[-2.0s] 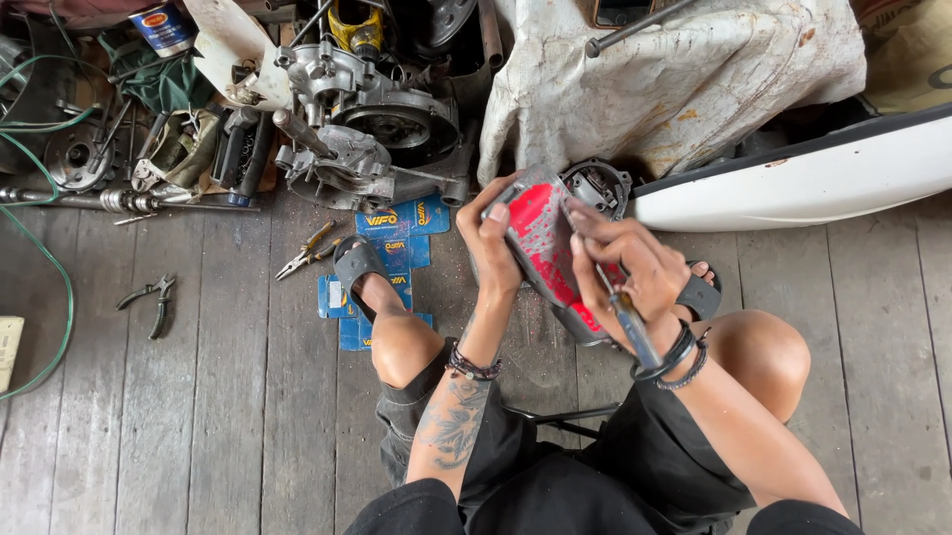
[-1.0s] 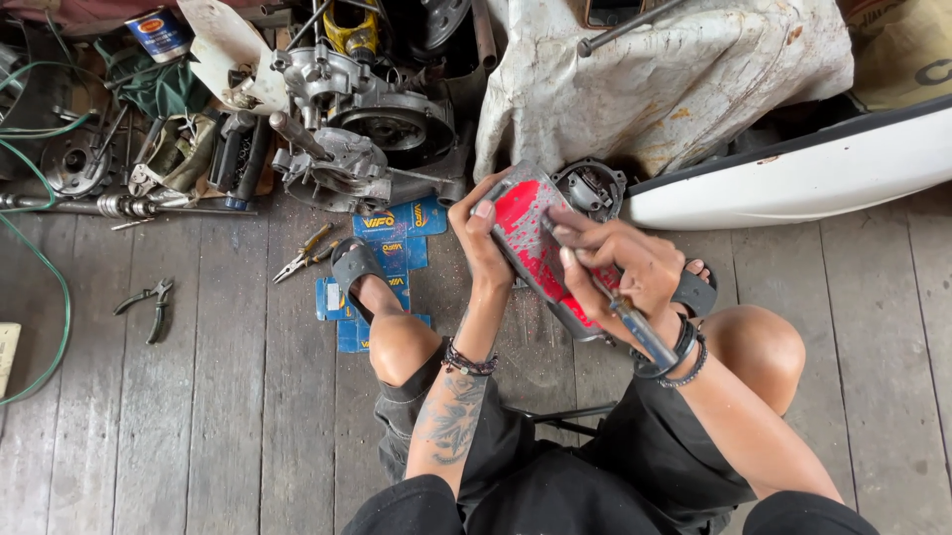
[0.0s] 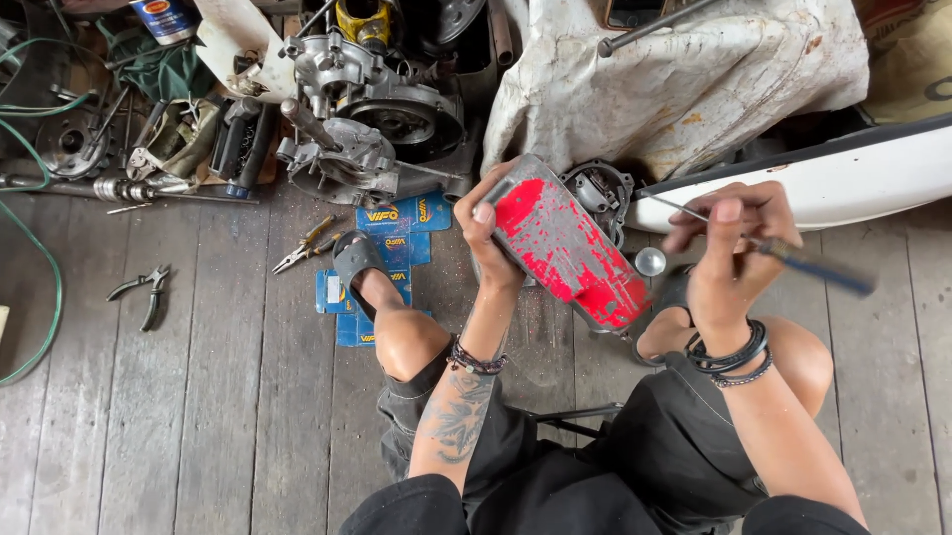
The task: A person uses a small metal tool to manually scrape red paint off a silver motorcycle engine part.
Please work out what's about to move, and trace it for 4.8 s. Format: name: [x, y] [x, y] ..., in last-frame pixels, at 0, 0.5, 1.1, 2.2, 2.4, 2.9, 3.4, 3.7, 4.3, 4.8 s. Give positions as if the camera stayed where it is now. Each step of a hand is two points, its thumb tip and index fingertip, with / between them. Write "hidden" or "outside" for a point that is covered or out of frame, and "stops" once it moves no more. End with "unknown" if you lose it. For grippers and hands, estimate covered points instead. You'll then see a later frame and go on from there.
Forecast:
red and silver metal engine part: [570, 251] [588, 243] [603, 241] [627, 246] [625, 254] [637, 281] [659, 296] [673, 299] [677, 316] [667, 312]
screwdriver with dark blue handle: [762, 245] [675, 266] [672, 265] [687, 252] [674, 234] [671, 247] [731, 316] [742, 345] [753, 362] [741, 358]
left hand: [491, 209]/[526, 165] [528, 214]/[550, 158] [605, 199]/[585, 172] [585, 191]/[588, 184] [599, 212]/[569, 221] [602, 239]/[572, 257] [632, 243]/[604, 269] [639, 250]/[608, 279] [650, 251]/[601, 280] [642, 258]/[591, 278]
right hand: [724, 200]/[711, 212] [617, 213]/[626, 207] [624, 212]/[628, 211] [640, 211]/[641, 203] [635, 191]/[632, 182] [653, 200]/[646, 197] [672, 264]/[682, 270] [669, 291]/[684, 303] [687, 308]/[717, 332] [683, 312]/[718, 334]

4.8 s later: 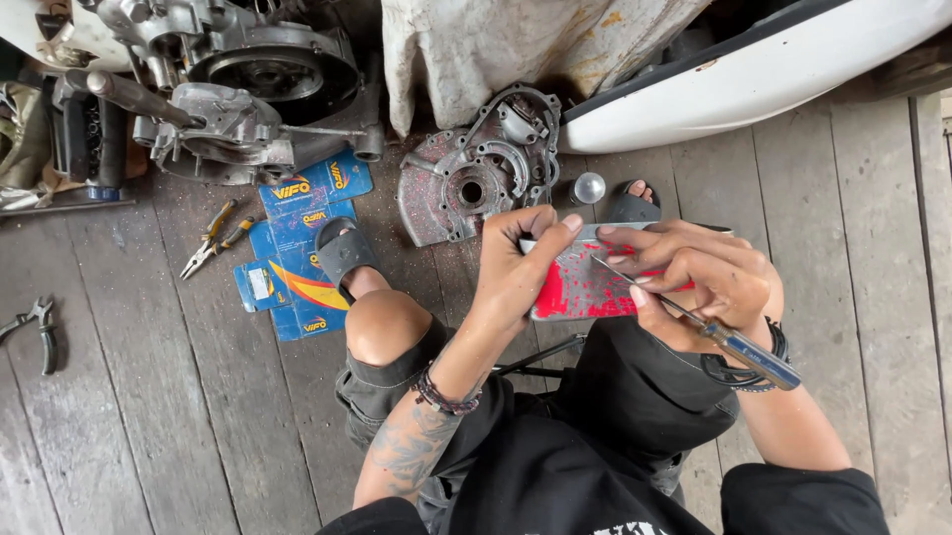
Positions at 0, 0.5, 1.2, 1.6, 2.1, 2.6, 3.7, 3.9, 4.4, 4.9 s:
screwdriver with dark blue handle: [699, 324] [695, 310] [687, 301] [690, 304] [696, 308] [708, 310] [719, 305] [722, 308] stops
left hand: [578, 217]/[523, 251] [572, 219]/[539, 254] [572, 223]/[539, 256] [572, 222]/[539, 255] [576, 225]/[542, 255] stops
right hand: [631, 279]/[672, 297] [622, 265]/[643, 284] [616, 258]/[634, 277] [614, 258]/[635, 278] [622, 260]/[642, 284] [633, 266]/[653, 288] [639, 267]/[662, 287] [641, 266]/[661, 288] [646, 267]/[667, 289] [650, 268]/[671, 289]

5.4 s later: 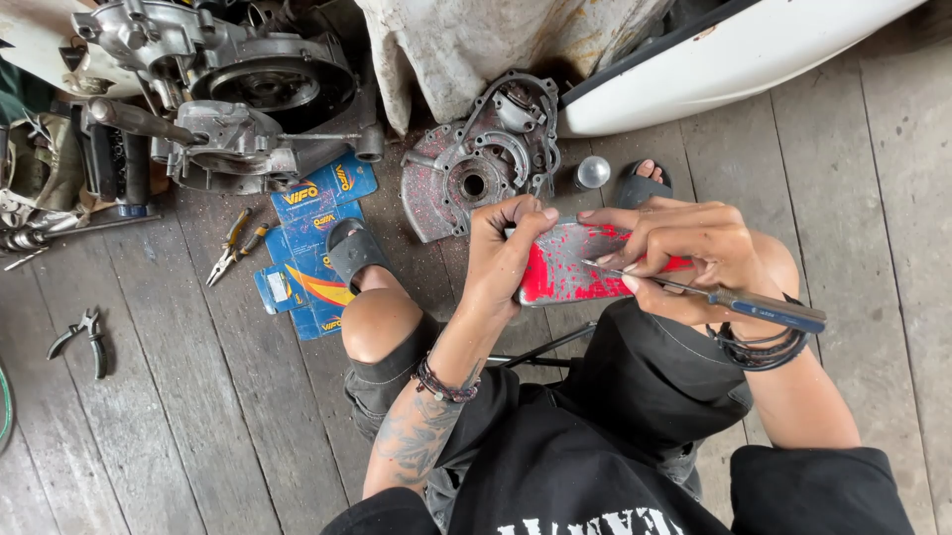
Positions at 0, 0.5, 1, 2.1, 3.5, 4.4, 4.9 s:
screwdriver with dark blue handle: [705, 293] [685, 296] [690, 291] [694, 291] [704, 293] [703, 290] [697, 295]

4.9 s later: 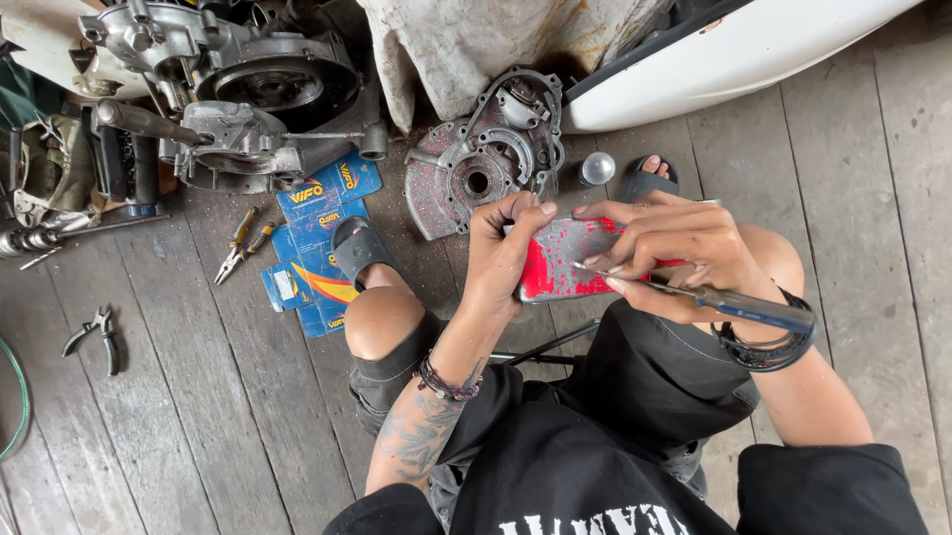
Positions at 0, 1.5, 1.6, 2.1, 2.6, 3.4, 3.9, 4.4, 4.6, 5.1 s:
red and silver metal engine part: [604, 254] [599, 259] [600, 257] [601, 262] [597, 258] [592, 239] [578, 242] [587, 192] [595, 197] [598, 199]
screwdriver with dark blue handle: [695, 294] [675, 277] [678, 283] [669, 279] [677, 266] [910, 224] [717, 212] [723, 210] [712, 212] [724, 223]
left hand: [558, 206]/[528, 239] [554, 211]/[523, 245] [555, 212]/[523, 246] [556, 212]/[524, 245] [559, 208]/[518, 247] [513, 197]/[469, 242] [500, 184]/[458, 234] [449, 205]/[388, 66] [537, 269]/[541, 172] [577, 262]/[590, 165]
right hand: [600, 269]/[629, 291] [591, 247]/[609, 262] [591, 250]/[609, 265] [591, 244]/[613, 259] [611, 222]/[628, 232] [893, 159]/[852, 143] [647, 169]/[670, 214] [665, 160]/[712, 218] [656, 164]/[712, 217] [673, 168]/[724, 225]

